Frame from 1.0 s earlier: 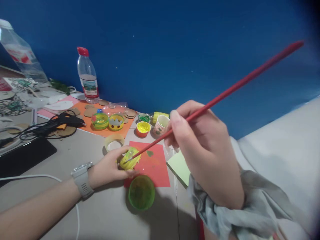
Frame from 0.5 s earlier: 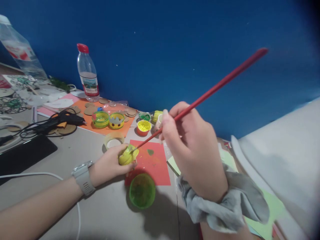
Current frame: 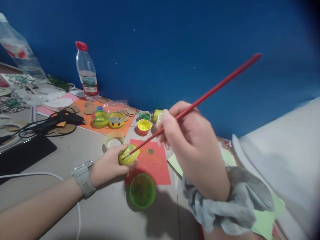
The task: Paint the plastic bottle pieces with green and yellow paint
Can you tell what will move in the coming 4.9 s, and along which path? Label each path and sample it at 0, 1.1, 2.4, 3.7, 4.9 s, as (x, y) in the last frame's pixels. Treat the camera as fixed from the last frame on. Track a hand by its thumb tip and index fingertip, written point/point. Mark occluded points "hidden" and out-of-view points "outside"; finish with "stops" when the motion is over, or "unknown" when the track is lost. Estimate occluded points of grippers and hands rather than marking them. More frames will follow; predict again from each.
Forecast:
long red paintbrush: (193, 107) (196, 103) (188, 108) (198, 109) (185, 116)
left hand: (138, 162)/(133, 158) (138, 165)/(134, 147) (138, 164)/(134, 143) (136, 159)/(128, 140) (136, 162)/(128, 143)
right hand: (164, 111)/(167, 128) (175, 109)/(178, 121) (171, 112)/(174, 123) (182, 107)/(184, 119) (184, 107)/(186, 114)

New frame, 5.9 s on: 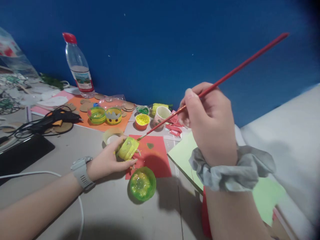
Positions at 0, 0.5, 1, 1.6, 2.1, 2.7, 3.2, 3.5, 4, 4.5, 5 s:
long red paintbrush: (210, 89) (216, 88) (204, 84) (208, 97) (205, 96) (213, 91) (229, 81) (197, 96) (184, 105) (298, 66) hidden
left hand: (135, 161)/(131, 139) (135, 161)/(131, 139) (136, 161)/(134, 143) (135, 164)/(134, 147) (135, 161)/(132, 146) (134, 161)/(131, 144) (133, 161)/(133, 147) (131, 163)/(133, 149) (132, 163)/(134, 148) (137, 157)/(133, 149) (124, 158)/(127, 146)
right hand: (184, 91)/(185, 105) (184, 92)/(183, 109) (175, 95)/(175, 112) (188, 90)/(184, 107) (183, 94)/(179, 110) (190, 89)/(185, 107) (196, 85)/(191, 102) (191, 86)/(191, 99) (185, 89)/(185, 101) (245, 68)/(233, 94) (251, 72)/(236, 100)

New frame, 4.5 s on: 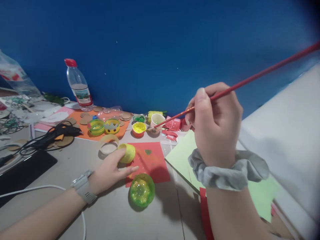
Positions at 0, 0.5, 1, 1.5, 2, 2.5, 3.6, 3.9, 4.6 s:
long red paintbrush: (231, 89) (253, 84) (250, 84) (251, 84) (251, 82) (246, 85) (237, 88) (238, 86) (232, 87)
left hand: (135, 164)/(131, 156) (122, 166)/(125, 154) (113, 147)/(119, 153) (118, 148)/(118, 155) (115, 146)/(114, 157) (113, 147)/(114, 156) (113, 153)/(115, 163) (110, 152)/(117, 160) unknown
right hand: (202, 89)/(199, 106) (201, 94)/(197, 112) (202, 93)/(197, 111) (200, 96)/(196, 113) (199, 97)/(196, 113) (197, 98)/(194, 114) (194, 98)/(190, 113) (194, 98)/(191, 113) (190, 98)/(183, 111)

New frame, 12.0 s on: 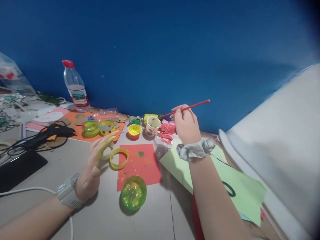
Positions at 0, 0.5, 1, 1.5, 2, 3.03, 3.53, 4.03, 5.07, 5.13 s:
long red paintbrush: (182, 109) (180, 111) (197, 105) (159, 124) (155, 127) (160, 131) (164, 132) (166, 136) (171, 144) (172, 145)
left hand: (99, 166)/(111, 137) (101, 163)/(113, 139) (106, 172)/(125, 153) (128, 181)/(132, 165) (129, 181)/(130, 169) (131, 180)/(132, 168) stops
right hand: (179, 110)/(174, 112) (176, 115)/(172, 115) (182, 105)/(175, 113) (148, 121)/(155, 130) (148, 125)/(153, 133) (152, 132)/(157, 138) (158, 134)/(161, 137) unknown

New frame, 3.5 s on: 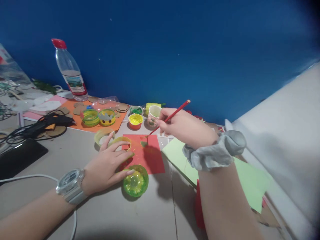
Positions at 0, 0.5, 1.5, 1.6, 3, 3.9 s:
long red paintbrush: (167, 119) (170, 123) (175, 132) (175, 133) (148, 120) (142, 114)

